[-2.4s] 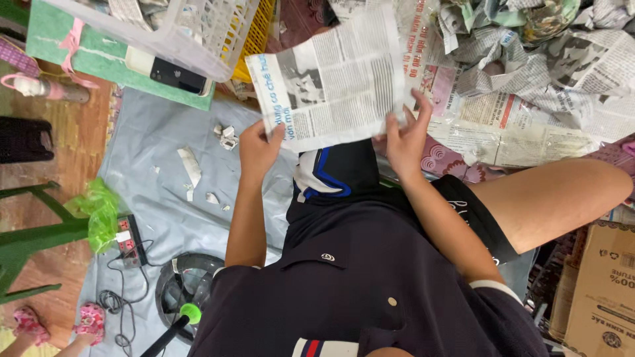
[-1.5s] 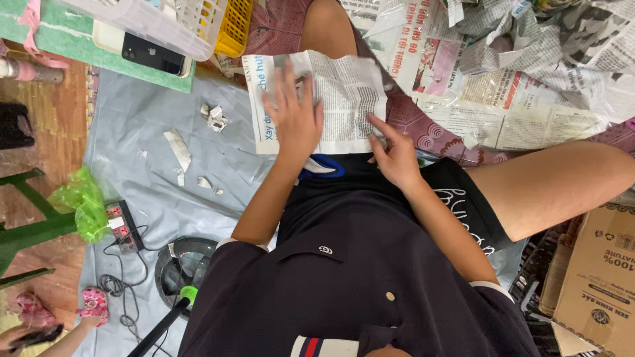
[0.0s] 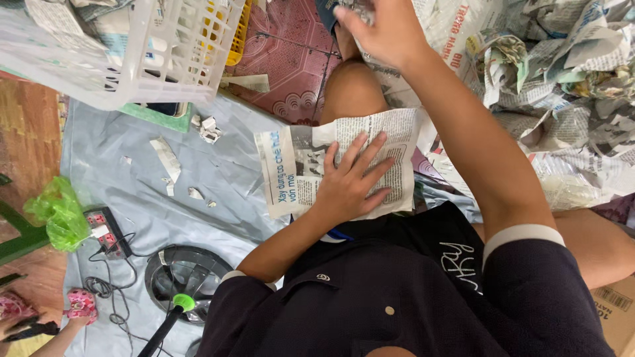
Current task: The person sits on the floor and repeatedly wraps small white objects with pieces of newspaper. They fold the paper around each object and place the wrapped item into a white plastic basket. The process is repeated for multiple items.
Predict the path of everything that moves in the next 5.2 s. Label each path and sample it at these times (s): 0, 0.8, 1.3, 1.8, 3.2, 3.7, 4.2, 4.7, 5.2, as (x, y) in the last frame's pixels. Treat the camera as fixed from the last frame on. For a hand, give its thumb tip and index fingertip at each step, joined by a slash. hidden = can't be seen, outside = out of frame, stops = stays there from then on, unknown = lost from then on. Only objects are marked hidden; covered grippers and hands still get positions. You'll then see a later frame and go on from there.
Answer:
newspaper sheet with blue headline and photo: (337, 164) (374, 150) (364, 143) (381, 140) (365, 173) (375, 165) (342, 170) (336, 196) (348, 179)
orange floral ceramic cup: hidden (413, 351) outside outside (340, 172) (339, 166) hidden hidden hidden
left hand: (389, 189)/(391, 162) (402, 193)/(409, 171) (394, 182)/(400, 165) (393, 186)/(395, 166) (333, 193)/(335, 181) (348, 191)/(343, 172) (343, 208)/(344, 190) (360, 179)/(361, 151) (343, 156)/(347, 144)
right hand: (340, 22)/(356, 1) outside outside outside (339, 212)/(347, 202) (409, 137)/(409, 113) (342, 209)/(336, 180) (335, 216)/(345, 169) (381, 189)/(387, 171)

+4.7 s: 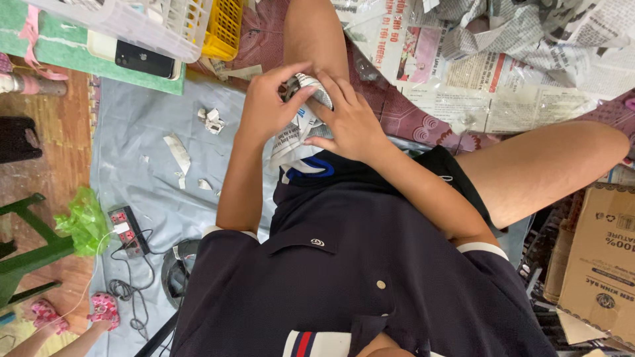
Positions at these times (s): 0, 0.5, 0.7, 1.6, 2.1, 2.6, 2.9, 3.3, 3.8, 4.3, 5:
newspaper sheet with blue headline and photo: (301, 119) (319, 117) (318, 117) (295, 121) (296, 123) (299, 105) (299, 104) (350, 98) (516, 91) (498, 86) (498, 86)
left hand: (312, 86)/(307, 57) (304, 83)/(303, 67) (302, 83)/(305, 69) (294, 85)/(290, 72) (286, 134)/(282, 114) (295, 103)/(275, 96) (294, 103)/(279, 90) (335, 123)/(326, 100) (422, 130)/(441, 108) (411, 134)/(433, 119) outside
right hand: (305, 145)/(308, 97) (356, 129)/(359, 112) (355, 125)/(353, 116) (325, 121)/(308, 98) (315, 127)/(310, 108) (305, 139)/(303, 107) (319, 127)/(310, 124) (367, 133)/(360, 121) (504, 122)/(505, 102) (515, 120)/(515, 100) (337, 105)/(323, 102)

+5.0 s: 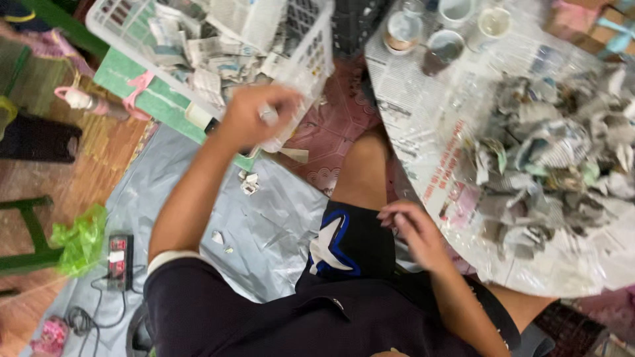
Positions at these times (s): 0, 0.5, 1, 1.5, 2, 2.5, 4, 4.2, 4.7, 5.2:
folded newspaper piece with blue lettering: hidden hidden hidden (273, 17) (400, 240) (457, 243) (459, 224) (445, 207) (451, 219) (434, 216)
left hand: (296, 107)/(304, 98) (265, 99)/(264, 94) (234, 84)/(210, 69) (251, 11)/(248, 6) (398, 244)/(400, 229) (438, 240)/(431, 228) (441, 235)/(446, 223) (439, 231)/(445, 219) (433, 252)/(454, 247) (443, 224)/(436, 210)
right hand: (398, 219)/(386, 213) (346, 213)/(335, 205) (337, 210)/(325, 202) (351, 218)/(341, 208) (409, 234)/(407, 226) (467, 257)/(474, 244) (446, 241)/(493, 249) (432, 251)/(473, 237) (456, 248)/(473, 228) (439, 238)/(444, 236)

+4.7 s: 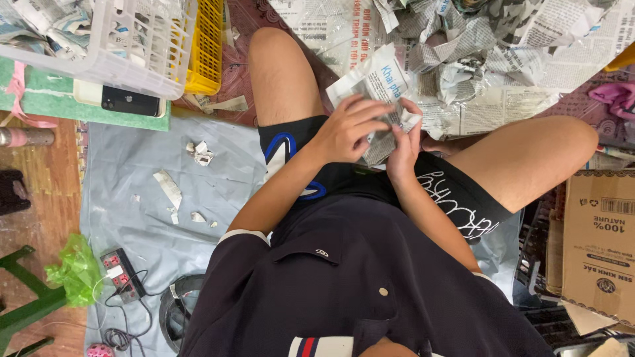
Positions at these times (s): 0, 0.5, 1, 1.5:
folded newspaper piece with blue lettering: (375, 99) (358, 104) (362, 121) (360, 124)
left hand: (369, 141)/(384, 124) (364, 106)/(354, 95) (368, 117)/(365, 115) (375, 124)/(367, 122)
right hand: (396, 128)/(406, 100) (378, 128)/(381, 122) (366, 143)/(376, 133) (361, 139)/(374, 114)

